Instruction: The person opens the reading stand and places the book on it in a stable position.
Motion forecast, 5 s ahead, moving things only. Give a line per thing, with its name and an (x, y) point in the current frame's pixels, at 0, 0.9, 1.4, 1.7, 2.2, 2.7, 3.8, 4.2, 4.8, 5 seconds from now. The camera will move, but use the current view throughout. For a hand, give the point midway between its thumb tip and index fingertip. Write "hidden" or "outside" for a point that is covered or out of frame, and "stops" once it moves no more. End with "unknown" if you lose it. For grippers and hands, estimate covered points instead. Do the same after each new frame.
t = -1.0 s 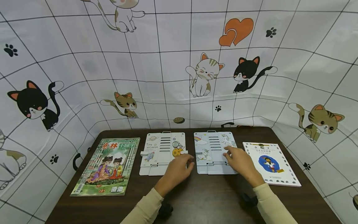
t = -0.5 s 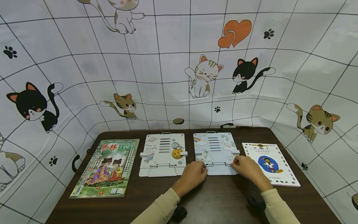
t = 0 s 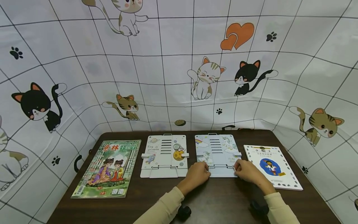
light blue unicorn reading stand: (217, 155) (217, 155) (218, 155) (218, 155) (218, 154) (218, 154) (221, 147) (220, 146) (217, 147) (214, 148)
left hand: (206, 171) (207, 171) (207, 171) (204, 162) (196, 148) (197, 144) (198, 141) (197, 140) (195, 134) (195, 131)
right hand: (232, 171) (232, 171) (233, 171) (234, 161) (235, 148) (235, 147) (241, 142) (241, 144) (237, 152) (230, 157)

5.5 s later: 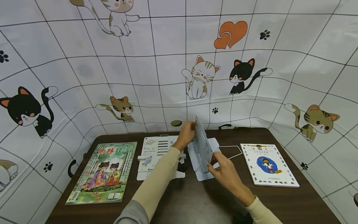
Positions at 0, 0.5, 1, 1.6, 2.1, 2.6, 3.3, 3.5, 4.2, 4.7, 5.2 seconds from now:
light blue unicorn reading stand: (203, 151) (202, 151) (202, 150) (201, 148) (202, 148) (203, 147) (208, 146) (210, 145) stops
left hand: (193, 127) (196, 126) (197, 140) (202, 154) (202, 155) (202, 157) (196, 149) (194, 145) (188, 134) stops
right hand: (208, 163) (201, 163) (201, 163) (204, 153) (199, 119) (199, 119) (218, 119) (223, 121) (231, 128) (217, 153) (214, 195)

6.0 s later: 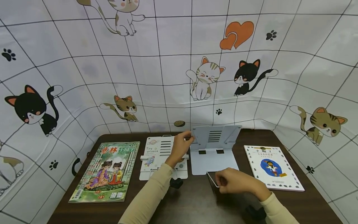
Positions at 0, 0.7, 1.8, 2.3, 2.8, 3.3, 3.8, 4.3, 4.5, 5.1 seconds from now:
light blue unicorn reading stand: (215, 146) (215, 146) (215, 149) (215, 150) (215, 149) (215, 150) (215, 150) (218, 150) stops
left hand: (193, 136) (193, 137) (193, 141) (193, 145) (193, 145) (192, 142) (192, 143) (199, 149) (208, 156) (230, 167)
right hand: (218, 187) (216, 163) (219, 160) (219, 160) (222, 158) (246, 139) (241, 137) (243, 130) (239, 125) (224, 120)

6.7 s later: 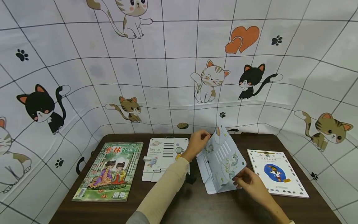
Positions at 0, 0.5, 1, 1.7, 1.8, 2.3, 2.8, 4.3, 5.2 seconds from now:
light blue unicorn reading stand: (224, 158) (224, 158) (223, 157) (221, 148) (220, 147) (217, 140) stops
white book with blue circle on cover: (275, 173) (275, 173) (275, 173) hidden hidden hidden hidden (275, 172) (267, 174)
left hand: (208, 135) (210, 136) (210, 135) (198, 135) (197, 135) (194, 135) (193, 134) (240, 170) (242, 172)
right hand: (232, 175) (227, 178) (230, 177) (241, 155) (241, 151) (236, 139) (235, 137) (281, 165) (277, 170)

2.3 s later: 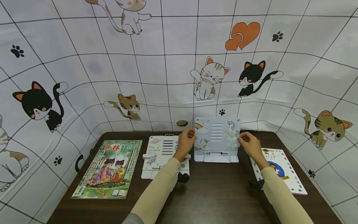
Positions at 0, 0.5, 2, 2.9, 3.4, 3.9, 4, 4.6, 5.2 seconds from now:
white book with blue circle on cover: hidden hidden (275, 169) (266, 172) (265, 172) (261, 169) (261, 169) (258, 162) (242, 146)
left hand: (194, 133) (193, 132) (239, 168) (241, 170) (244, 170) (241, 170) (240, 170) (237, 159) (223, 141)
right hand: (235, 137) (234, 135) (280, 163) (276, 167) (276, 167) (268, 165) (268, 164) (273, 153) (260, 138)

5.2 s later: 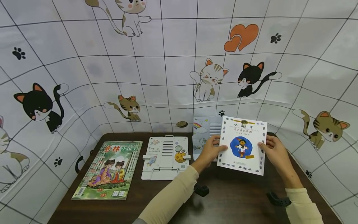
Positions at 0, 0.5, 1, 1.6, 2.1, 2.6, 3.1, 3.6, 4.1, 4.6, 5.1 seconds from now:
white book with blue circle on cover: (242, 146) (231, 132) (222, 123) (218, 124) (217, 131) (216, 137) stops
left hand: (223, 141) (213, 128) (204, 121) (201, 123) (200, 129) (198, 132) (197, 132) (195, 132) (180, 136) (162, 155) (151, 170)
right hand: (259, 139) (248, 125) (238, 117) (233, 119) (231, 124) (230, 130) (231, 130) (232, 130) (221, 134) (188, 160) (177, 173)

